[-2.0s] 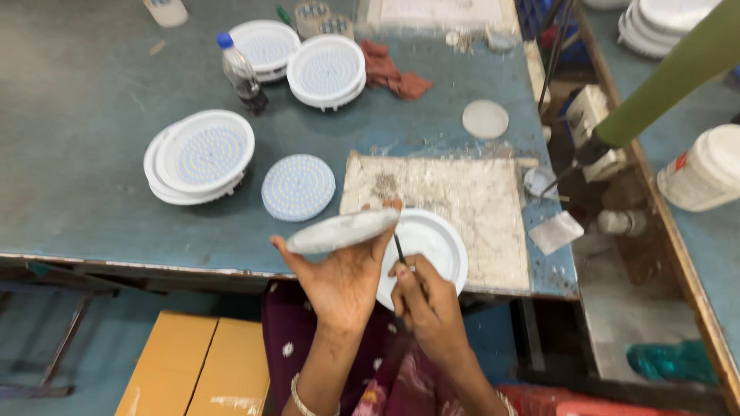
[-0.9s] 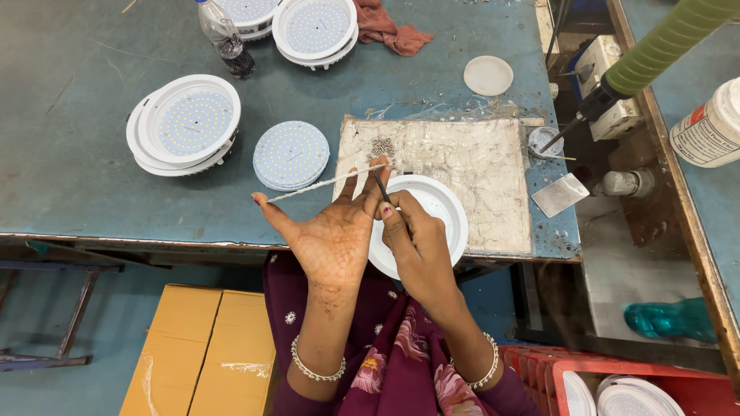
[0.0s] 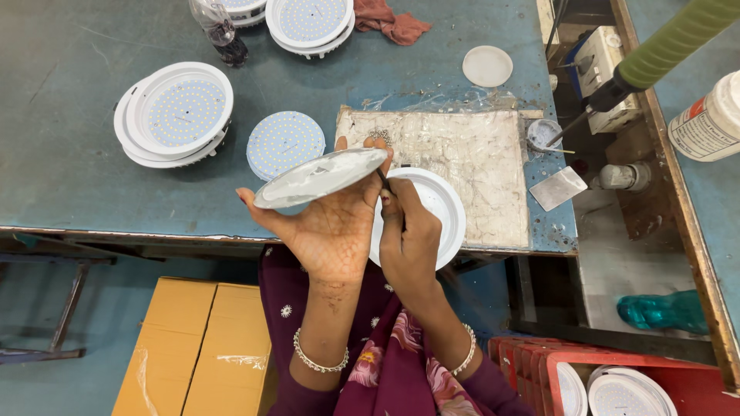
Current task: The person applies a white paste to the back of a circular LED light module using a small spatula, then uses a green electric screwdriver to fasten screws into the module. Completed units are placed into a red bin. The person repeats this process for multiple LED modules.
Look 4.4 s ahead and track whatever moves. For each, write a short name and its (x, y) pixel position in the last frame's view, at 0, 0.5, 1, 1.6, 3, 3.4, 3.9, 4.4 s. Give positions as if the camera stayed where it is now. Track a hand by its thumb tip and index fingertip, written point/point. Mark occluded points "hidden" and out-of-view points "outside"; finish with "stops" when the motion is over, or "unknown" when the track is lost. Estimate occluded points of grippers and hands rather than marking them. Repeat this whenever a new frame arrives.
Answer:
round LED board: (321, 178) (310, 177) (304, 172) (305, 166) (302, 176) (301, 177) (297, 209) (313, 225)
thin black metal tool: (387, 188) (380, 186) (372, 185) (370, 174) (372, 184) (371, 186) (422, 224) (407, 247)
left hand: (239, 199)/(334, 139) (237, 194)/(337, 151) (234, 194)/(347, 154) (239, 187)/(351, 152) (226, 200)/(332, 154) (226, 198)/(334, 150) (213, 188)/(327, 145) (249, 200)/(352, 153)
right hand: (390, 195)/(384, 183) (378, 190)/(372, 190) (371, 191)/(366, 192) (369, 180)/(363, 181) (371, 191)/(366, 204) (372, 194)/(369, 203) (422, 230)/(411, 217) (419, 259)/(406, 232)

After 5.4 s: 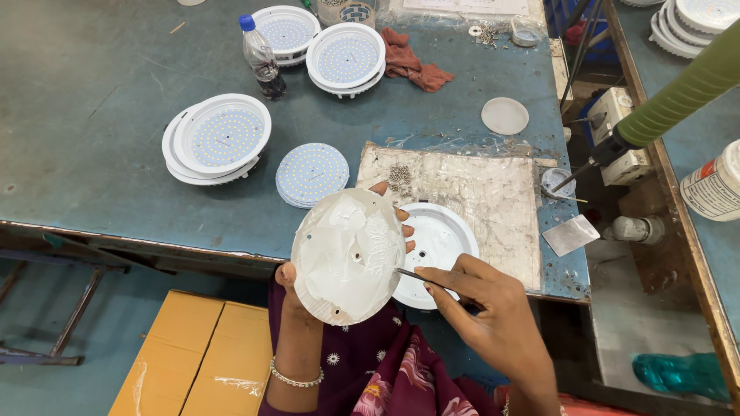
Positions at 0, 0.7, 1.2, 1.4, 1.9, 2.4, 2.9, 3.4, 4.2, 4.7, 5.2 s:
round LED board: (348, 257) (345, 245) (338, 204) (342, 208) (345, 208) (346, 208) (347, 207) (343, 206) (343, 210) (317, 219) (342, 246)
thin black metal tool: (428, 281) (446, 255) (418, 213) (415, 211) (418, 210) (417, 213) (412, 217) (406, 213) (395, 213) (425, 240) (421, 284)
left hand: (300, 238)/(383, 190) (270, 244)/(361, 194) (271, 226)/(373, 188) (278, 227)/(372, 197) (281, 225)/(378, 195) (285, 224)/(378, 197) (287, 225)/(379, 200) (278, 225)/(374, 192) (270, 230)/(362, 181) (240, 222)/(325, 170) (271, 254)/(340, 211)
right hand: (437, 292)/(424, 266) (424, 267)/(415, 263) (385, 210)/(392, 199) (385, 203)/(394, 192) (395, 199)/(404, 187) (397, 203)/(405, 190) (396, 206)/(404, 189) (411, 217)/(399, 224) (404, 213)/(397, 238) (412, 240)/(409, 230) (412, 289)/(409, 275)

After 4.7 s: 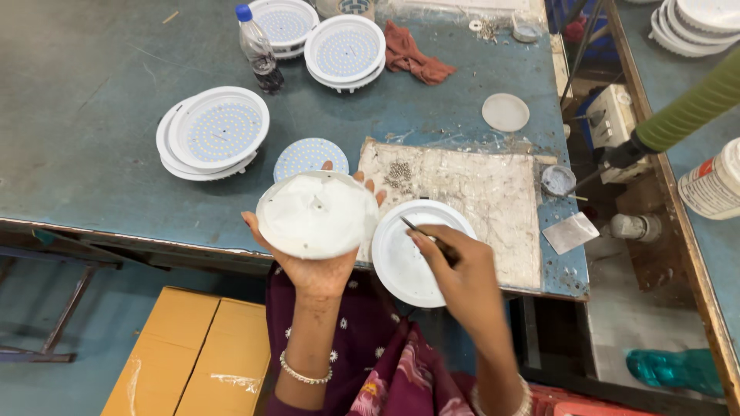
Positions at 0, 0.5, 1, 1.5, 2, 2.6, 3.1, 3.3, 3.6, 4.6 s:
round LED board: (317, 215) (342, 243) (360, 248) (335, 234) (409, 232) (421, 255) stops
thin black metal tool: (428, 238) (422, 283) (409, 276) (444, 260) hidden hidden hidden hidden (553, 257) (464, 194)
left hand: (238, 218)/(326, 165) (271, 252)/(340, 207) (309, 268)/(362, 229) (265, 230)/(347, 186) (423, 269)/(417, 189) (449, 292)/(438, 221) (334, 216)/(341, 186) (283, 230)/(267, 204) (270, 260)/(261, 237) (412, 281)/(407, 228)
right hand: (415, 238)/(412, 227) (414, 288)/(411, 273) (405, 278)/(408, 267) (436, 266)/(431, 256) (533, 262)/(518, 264) (605, 310)/(588, 309) (565, 337)/(553, 314) (513, 336)/(499, 319) (547, 261)/(551, 253) (462, 223)/(462, 205)

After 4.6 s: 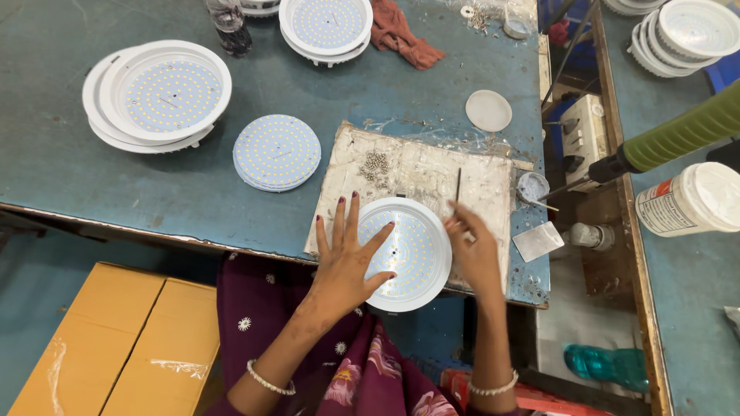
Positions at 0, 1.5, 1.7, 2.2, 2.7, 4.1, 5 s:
green electric screwdriver: (673, 139) (673, 139) (673, 139) (683, 125) (683, 147) (637, 200) (585, 269)
left hand: (393, 278)/(393, 223) (387, 293)/(402, 227) (398, 256)/(394, 194) (373, 155)/(376, 155) (400, 162)/(395, 161) (424, 271)/(433, 249) (399, 276)/(406, 237)
right hand: (448, 222)/(450, 203) (432, 237)/(434, 221) (439, 239)/(438, 225) outside outside/(671, 146) outside/(625, 193) (628, 328)/(541, 246)

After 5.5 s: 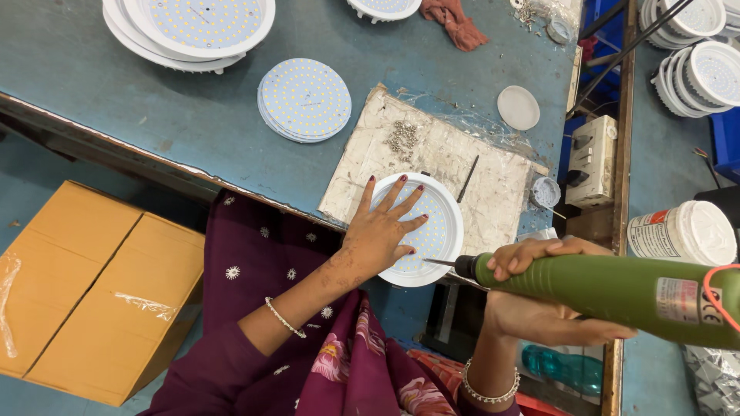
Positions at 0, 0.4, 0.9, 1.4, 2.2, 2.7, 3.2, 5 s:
green electric screwdriver: (613, 289) (613, 274) (653, 261) (676, 256) (676, 235) (639, 170) (624, 165) (539, 191)
left hand: (410, 256)/(425, 219) (413, 251)/(424, 217) (396, 167)/(394, 167) (428, 205)/(436, 196) (441, 243)/(463, 215) (426, 238)/(431, 210) unknown
right hand: (639, 349)/(558, 257) (631, 332)/(558, 251) (703, 329)/(603, 245) outside/(638, 238) outside/(633, 227) (661, 217)/(585, 160) (641, 211)/(569, 157) (564, 232)/(565, 206)

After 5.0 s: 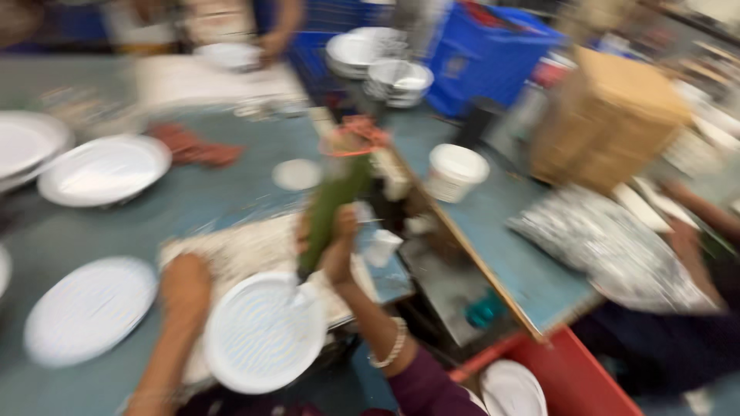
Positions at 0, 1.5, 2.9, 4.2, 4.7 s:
green electric screwdriver: (333, 208) (372, 198) (283, 185) (343, 177) (381, 171)
left hand: (204, 261)/(201, 263) (279, 335)/(281, 308) (239, 282)/(229, 302) (231, 256)/(227, 257) (289, 327)/(282, 324)
right hand: (363, 224)/(348, 208) (413, 206)/(346, 225) (303, 206)/(262, 198) (373, 193)/(317, 191) (423, 184)/(350, 194)

